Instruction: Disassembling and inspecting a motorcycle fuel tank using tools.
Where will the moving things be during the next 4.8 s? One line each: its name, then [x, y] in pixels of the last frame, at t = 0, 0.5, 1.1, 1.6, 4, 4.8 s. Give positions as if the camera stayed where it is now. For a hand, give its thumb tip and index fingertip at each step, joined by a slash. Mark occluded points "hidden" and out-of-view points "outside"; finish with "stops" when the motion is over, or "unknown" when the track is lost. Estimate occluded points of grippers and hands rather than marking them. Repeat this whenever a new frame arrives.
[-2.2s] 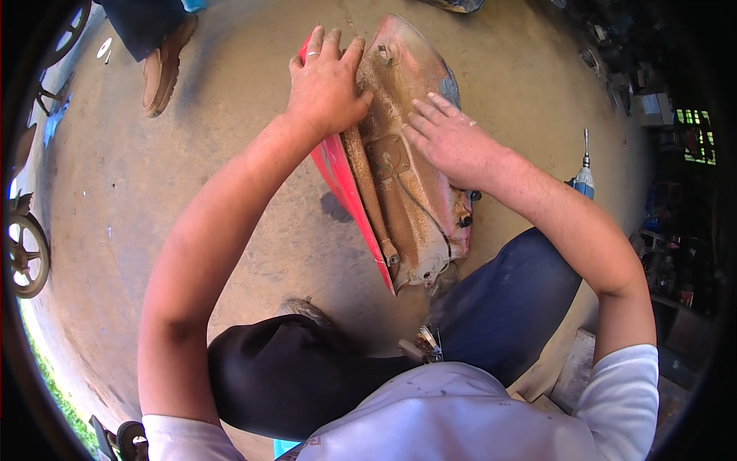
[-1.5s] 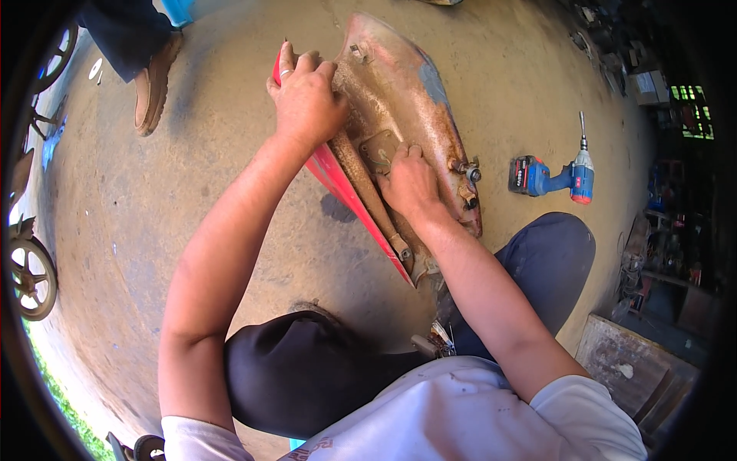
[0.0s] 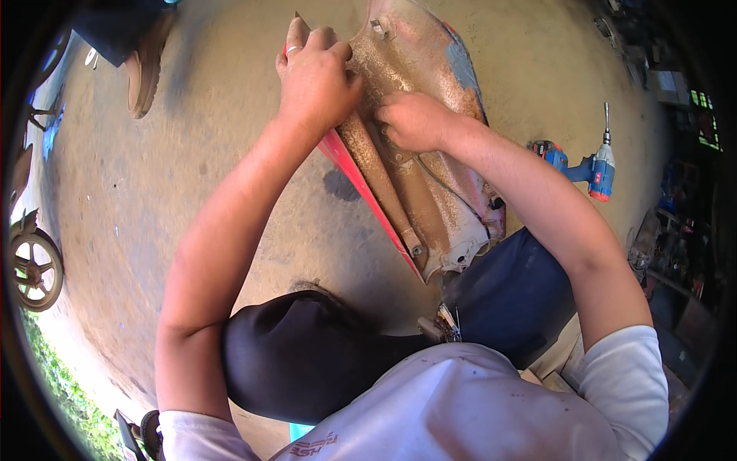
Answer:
red motorcycle fuel tank: [403, 148] [418, 148] [411, 155] [410, 158] [673, 182] hidden
fuel level sender with float and wire: [394, 141] [411, 138] [402, 142] [403, 151] hidden hidden
left hand: [350, 73]/[345, 50] [391, 64]/[384, 27] [376, 138]/[344, 65] [363, 155]/[356, 83] [667, 148]/[662, 141] [702, 158]/[700, 155]
right hand: [393, 126]/[391, 120] [405, 132]/[405, 125] [408, 126]/[408, 119] [422, 132]/[413, 127] [626, 376]/[616, 377] [665, 297]/[657, 303]

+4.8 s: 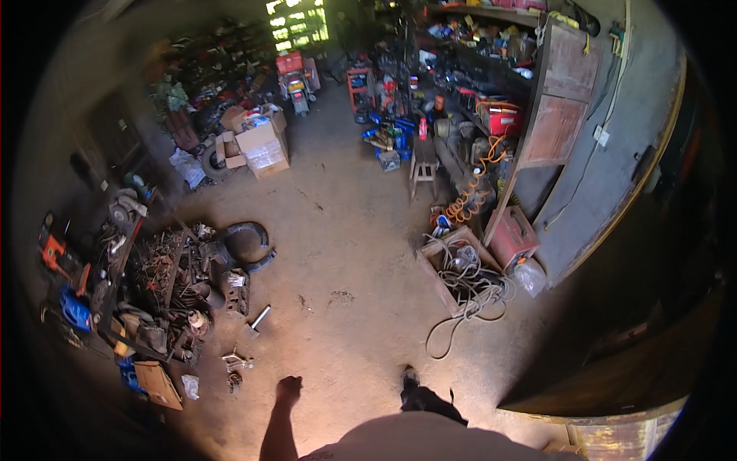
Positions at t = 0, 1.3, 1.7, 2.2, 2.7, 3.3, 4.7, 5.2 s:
long flathead screwdriver: hidden hidden hidden hidden hidden [359, 69] [293, 111] [281, 138]
left hand: [299, 387]/[299, 387] [283, 196]/[280, 199] [287, 159]/[283, 164] [311, 106]/[311, 107] [342, 75]/[341, 77] [354, 71]/[354, 70] [322, 98]/[322, 102] [382, 134]/[385, 136]
right hand: [484, 411]/[489, 416] [381, 166]/[387, 174] [359, 131]/[365, 134] [378, 128]/[379, 131] [371, 82]/[372, 85] [332, 92]/[331, 93] [304, 109]/[303, 109] [313, 137]/[308, 141]

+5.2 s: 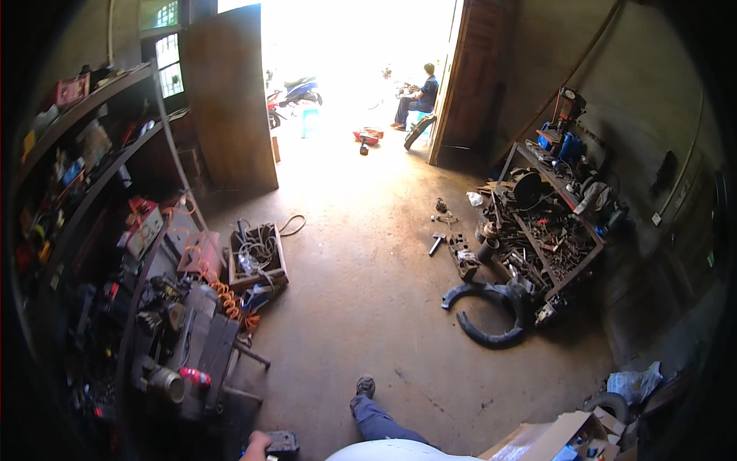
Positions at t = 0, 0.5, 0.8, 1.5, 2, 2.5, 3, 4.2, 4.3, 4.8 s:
long flathead screwdriver: [468, 334] [441, 232] [426, 249] [413, 195] [400, 133] [391, 133] [381, 144] stops
left hand: [273, 433]/[268, 432] [283, 344]/[284, 348] [296, 280]/[296, 282] [320, 193]/[320, 194] [325, 165]/[326, 166] [337, 127]/[335, 129] [360, 131]/[356, 130] stops
right hand: [421, 425]/[431, 423] [436, 254]/[440, 257] [436, 267]/[440, 270] [413, 196]/[418, 202] [404, 137]/[408, 138] [396, 133]/[399, 135] [386, 146]/[388, 146] stops

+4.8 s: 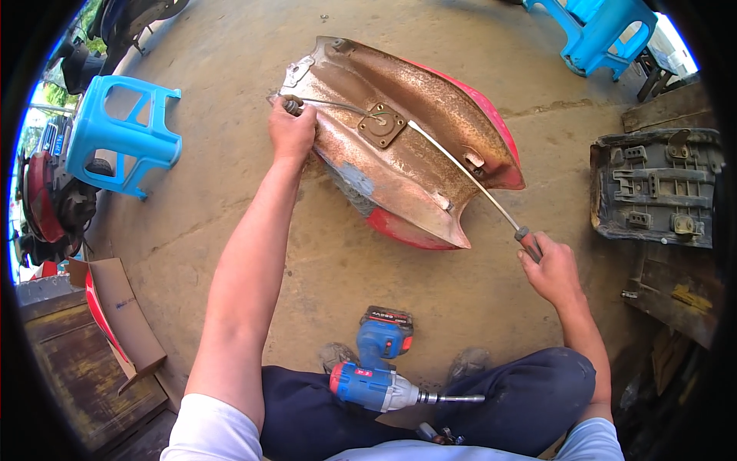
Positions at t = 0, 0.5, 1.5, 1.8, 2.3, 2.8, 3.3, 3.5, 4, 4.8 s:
long flathead screwdriver: [479, 186] [477, 176] [485, 195] [487, 195] [494, 205] [485, 210] [459, 204] [464, 208] [461, 215] [504, 267]
fuel level sender with float and wire: [381, 124] [381, 124] [381, 124] [381, 124] [381, 124] [381, 124] [381, 124] [381, 124] [380, 128] [362, 112]
left hand: [309, 104]/[301, 104] [311, 103]/[300, 98] [305, 114]/[297, 109] [309, 106]/[299, 101] [306, 102]/[298, 97] [304, 104]/[296, 100] [303, 106]/[293, 102] [310, 98]/[289, 84] [383, 145]/[359, 118] [366, 131]/[356, 94]
right hand: [525, 256]/[534, 251] [526, 246]/[533, 236] [522, 251]/[532, 245] [516, 250]/[523, 243] [519, 257]/[522, 243] [515, 263]/[517, 251] [489, 260]/[496, 249] [494, 267]/[500, 254] [486, 274]/[491, 259] [511, 326]/[522, 312]

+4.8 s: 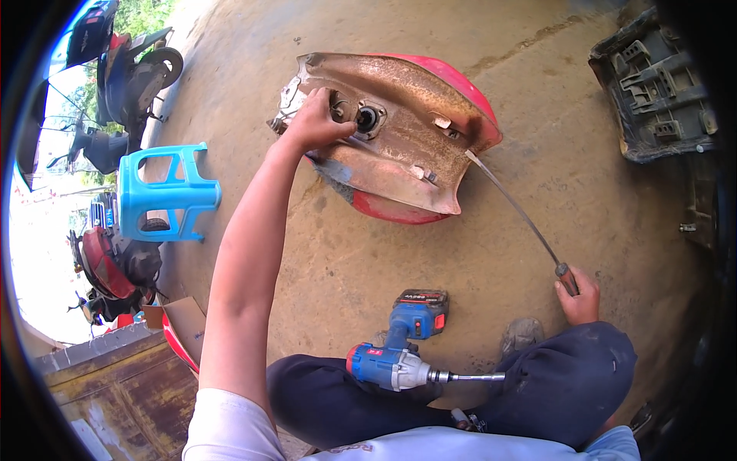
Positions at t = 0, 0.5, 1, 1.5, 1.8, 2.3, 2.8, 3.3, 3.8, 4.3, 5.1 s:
red motorcycle fuel tank: [391, 134] [391, 134] [391, 134] [386, 137] [384, 135] [387, 135] [387, 126] [380, 132] [379, 131] [377, 126] [361, 144]
long flathead screwdriver: [527, 220] [537, 241] stops
fuel level sender with float and wire: [342, 112] [352, 117] [329, 121] [333, 125] [342, 123] [351, 116] [341, 97] [327, 102] [340, 115] [152, 174] [276, 284]
left hand: [352, 127]/[336, 97] [359, 132]/[344, 88] [343, 138]/[332, 103] [353, 140]/[333, 120] [360, 144]/[340, 124] [355, 123]/[346, 118] [348, 97]/[346, 89] [357, 105]/[348, 104] [357, 134]/[355, 127] [171, 169]/[163, 161] [279, 279]/[277, 271]
right hand: [559, 286]/[568, 268] [561, 299]/[572, 286] [576, 251]/[585, 233] [421, 93]/[418, 58] [418, 81]/[419, 57] [423, 85]/[423, 58] [440, 89]/[441, 64] [420, 87]/[413, 59] [424, 86]/[417, 58] [426, 86]/[418, 60] [386, 104]/[358, 86]

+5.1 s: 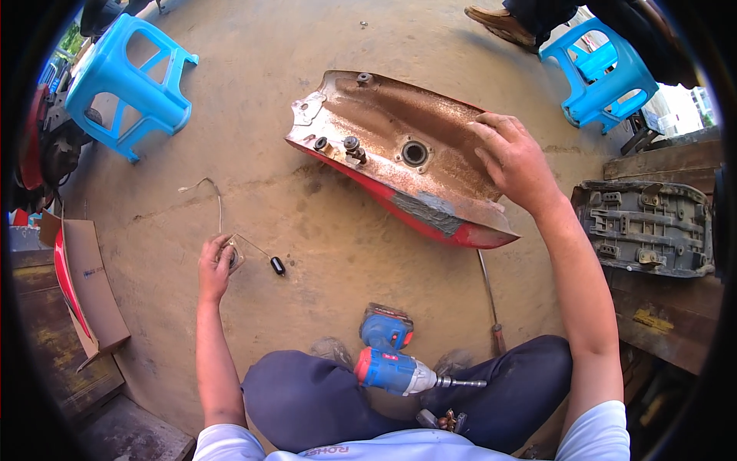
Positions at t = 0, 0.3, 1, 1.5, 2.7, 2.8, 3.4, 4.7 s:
red motorcycle fuel tank: [409, 159] [412, 151] [398, 159] [392, 165] [389, 164] [389, 163] [377, 174] [428, 173]
left hand: [229, 249]/[228, 239] [234, 236]/[220, 214] [365, 162]/[356, 159] [363, 159]/[351, 156] [370, 168]/[360, 165] [371, 169]/[360, 166] [401, 203]/[384, 204] [395, 177]/[394, 175]
right hand: [482, 152]/[472, 125] [430, 160]/[425, 150] [425, 157]/[406, 147] [415, 150]/[411, 150] [424, 164]/[428, 160] [427, 165]/[429, 162] [421, 179]/[425, 174] [414, 233]/[408, 223]

